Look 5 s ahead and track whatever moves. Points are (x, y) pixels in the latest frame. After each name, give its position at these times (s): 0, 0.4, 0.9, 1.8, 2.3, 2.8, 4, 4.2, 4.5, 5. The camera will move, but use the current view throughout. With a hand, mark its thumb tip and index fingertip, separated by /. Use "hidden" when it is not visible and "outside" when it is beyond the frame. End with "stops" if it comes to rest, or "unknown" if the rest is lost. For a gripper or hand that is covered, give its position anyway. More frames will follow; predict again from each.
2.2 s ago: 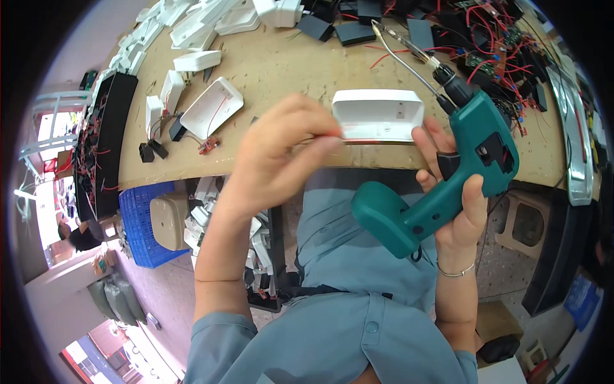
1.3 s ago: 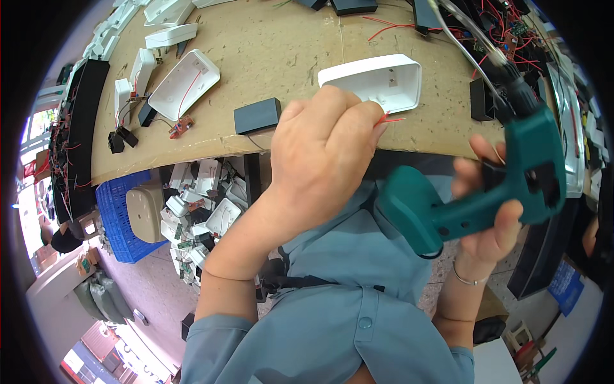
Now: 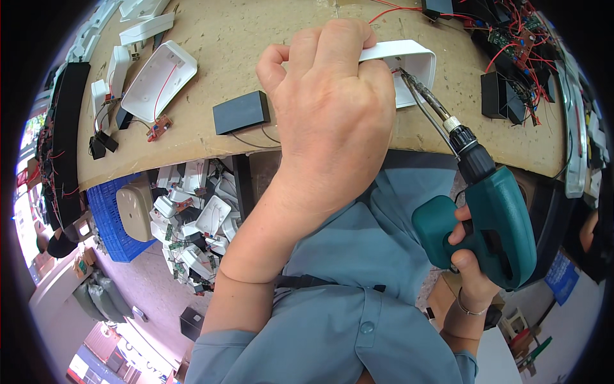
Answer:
teal soldering gun: (491, 216) (493, 214) (492, 214) (492, 217) (499, 233) (504, 238) (517, 234) (524, 228) (497, 153) (489, 138)
left hand: (358, 87)/(355, 89) (358, 87)/(355, 90) (359, 88)/(356, 93) (361, 92)/(358, 94) (361, 93)/(355, 94) (358, 95)/(355, 94) (372, 151)/(395, 119) (387, 140)/(402, 122) (389, 129)/(400, 118) (393, 116)/(400, 107)
right hand: (453, 258)/(475, 204) (455, 254)/(476, 209) (453, 255)/(477, 202) (453, 262)/(480, 202) (462, 273)/(486, 209) (467, 276)/(488, 208) (492, 269)/(514, 200) (505, 260)/(514, 188) (532, 182)/(480, 99) (523, 160)/(462, 81)

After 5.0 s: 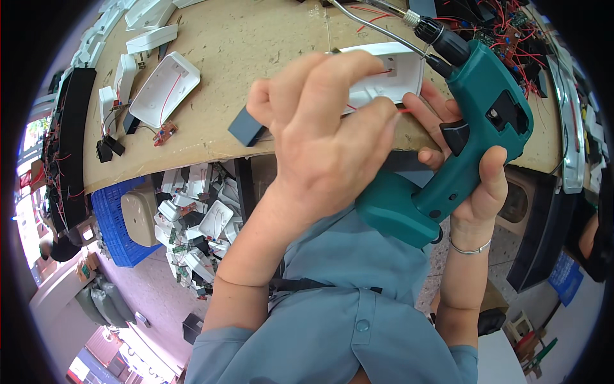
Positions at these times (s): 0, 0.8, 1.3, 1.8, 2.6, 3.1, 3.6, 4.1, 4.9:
teal soldering gun: (475, 134) (482, 141) (493, 242) (482, 217) (480, 210) (480, 212) (481, 211) (482, 213) (501, 241)
black battery with wired circuit board: (248, 125) (257, 123) stops
left hand: (381, 118)/(386, 109) (373, 85)/(370, 80) (375, 77)/(372, 73) stops
right hand: (508, 152)/(448, 82) (509, 168)/(459, 93) (459, 273)/(470, 212) (443, 247)/(458, 200) (436, 243)/(458, 203) (433, 244)/(455, 209) (434, 244)/(465, 193) (437, 246)/(470, 194) (462, 277)/(482, 212)

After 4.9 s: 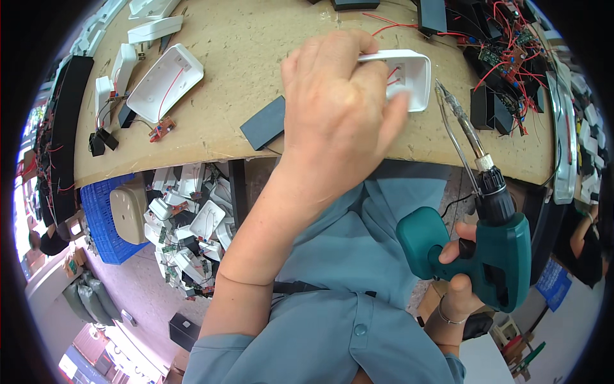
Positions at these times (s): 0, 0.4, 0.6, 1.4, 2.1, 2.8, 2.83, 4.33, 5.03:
teal soldering gun: (496, 252) (506, 250) (505, 245) (506, 245) (517, 257) (524, 264) (524, 262) (480, 161) (472, 165)
white plastic housing: (387, 79) (344, 40) (62, 111) (104, 77) stops
white plastic housing: (155, 29) (155, 29) (155, 29) (168, 27) (387, 97) (374, 96) (374, 96) (384, 98) (373, 94)
black battery with wired circuit board: (265, 123) (194, 146) (159, 162) (134, 141) (122, 130) stops
black battery with wired circuit board: hidden hidden hidden hidden hidden (502, 17) (512, 11) (222, 86) (237, 102)
left hand: (386, 96)/(378, 82) (326, 87)/(305, 55) (60, 123)/(71, 97) (158, 18)/(154, 21) (362, 110)/(389, 102) outside unknown
right hand: (459, 285)/(478, 223) (471, 278)/(495, 223) (474, 272)/(500, 218) (479, 274)/(503, 212) (495, 279)/(519, 225) (506, 282)/(526, 237) (507, 281)/(525, 237) (506, 183)/(469, 110) (500, 192)/(447, 110)

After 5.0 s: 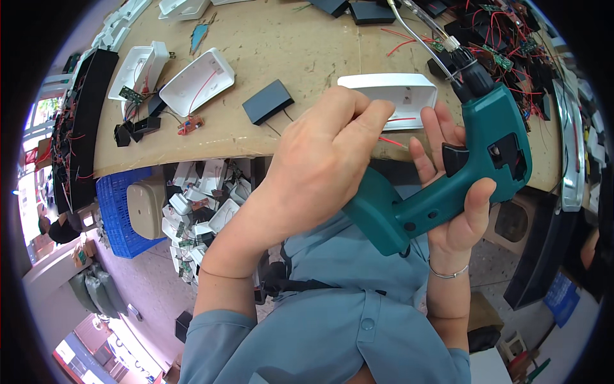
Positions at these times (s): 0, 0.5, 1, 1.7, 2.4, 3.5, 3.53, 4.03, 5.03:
teal soldering gun: (477, 163) (516, 200) (479, 272) (468, 241) (471, 235) (472, 242) (472, 242) (488, 270) (495, 268)
left hand: (359, 133)/(385, 113) (381, 146)/(389, 135) (379, 118)/(378, 108) (377, 115)/(371, 115) (380, 115)/(372, 111) (381, 116)/(373, 113) (381, 116)/(373, 112) (383, 126)/(376, 114) (386, 136)/(402, 126)
right hand: (502, 185)/(455, 114) (512, 240)/(494, 153) (441, 300)/(458, 240) (426, 270)/(454, 223) (422, 266)/(448, 233) (424, 276)/(461, 223) (424, 275)/(462, 222) (437, 300)/(475, 239) (452, 301)/(483, 236)

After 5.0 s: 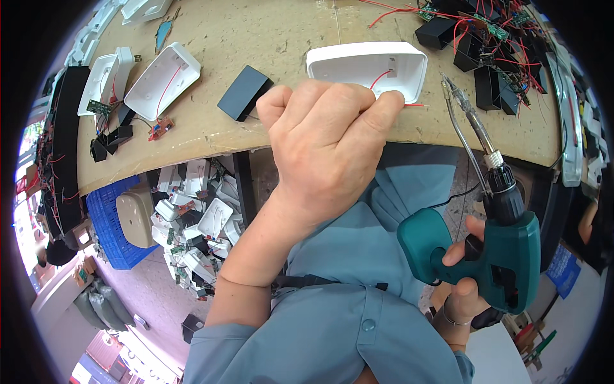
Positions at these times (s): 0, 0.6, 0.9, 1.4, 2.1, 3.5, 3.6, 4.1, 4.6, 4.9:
teal soldering gun: (503, 254) (490, 250) (482, 238) (492, 237) (491, 224) (491, 188) (490, 189) (490, 197) (506, 226) (522, 230)
white plastic housing: (368, 71) (373, 70) (375, 57) (365, 48) (379, 50) (383, 50) (382, 50) (381, 50) (372, 47) outside
black battery with wired circuit board: (245, 93) (237, 94) (240, 94) (231, 99) (243, 94) (243, 92) (242, 92) (242, 93) (236, 94) hidden
left hand: (372, 117)/(391, 104) (372, 83)/(372, 75) (368, 75)/(364, 70) (356, 62)/(354, 62) (375, 53)/(370, 52) (363, 54)/(362, 51) (364, 55)/(362, 50) (361, 56)/(360, 51) (360, 51)/(355, 49) (260, 20)/(266, 19)
right hand: (459, 294)/(487, 219) (447, 291)/(472, 223) (433, 270)/(462, 211) (447, 270)/(473, 211) (448, 254)/(471, 196) (448, 223)/(467, 183) (445, 226)/(466, 186) (445, 234)/(470, 179) (465, 263)/(481, 201) (500, 262)/(514, 196)

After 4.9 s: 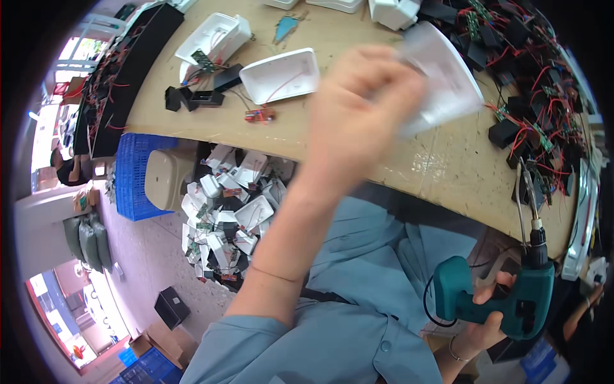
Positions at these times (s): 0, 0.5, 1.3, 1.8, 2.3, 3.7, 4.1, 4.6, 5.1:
teal soldering gun: (518, 298) (520, 296) (516, 286) (507, 226) (503, 208) (521, 240) (495, 291) (489, 274) (489, 273)
white plastic housing: (436, 79) (158, 39) hidden hidden hidden hidden hidden hidden hidden
white plastic housing: (279, 76) (279, 76) (361, 93) (443, 152) (442, 153) (445, 149) stops
black battery with wired circuit board: (227, 79) (227, 79) (254, 86) (294, 103) (337, 125) stops
left hand: (413, 85)/(412, 83) (154, 37)/(155, 39) (347, 82)/(348, 65) (420, 132)/(432, 108) (412, 211)/(436, 199) (435, 153)/(441, 149) (434, 149)/(439, 147) (435, 149)/(437, 148) (435, 154)/(433, 153)
right hand: (496, 317)/(519, 271) (505, 316)/(526, 270) (497, 310)/(516, 258) (521, 247)/(503, 182) (518, 225)/(492, 169) (517, 264)/(507, 195) (465, 312)/(479, 271) (454, 293)/(472, 255) (456, 290)/(472, 260)

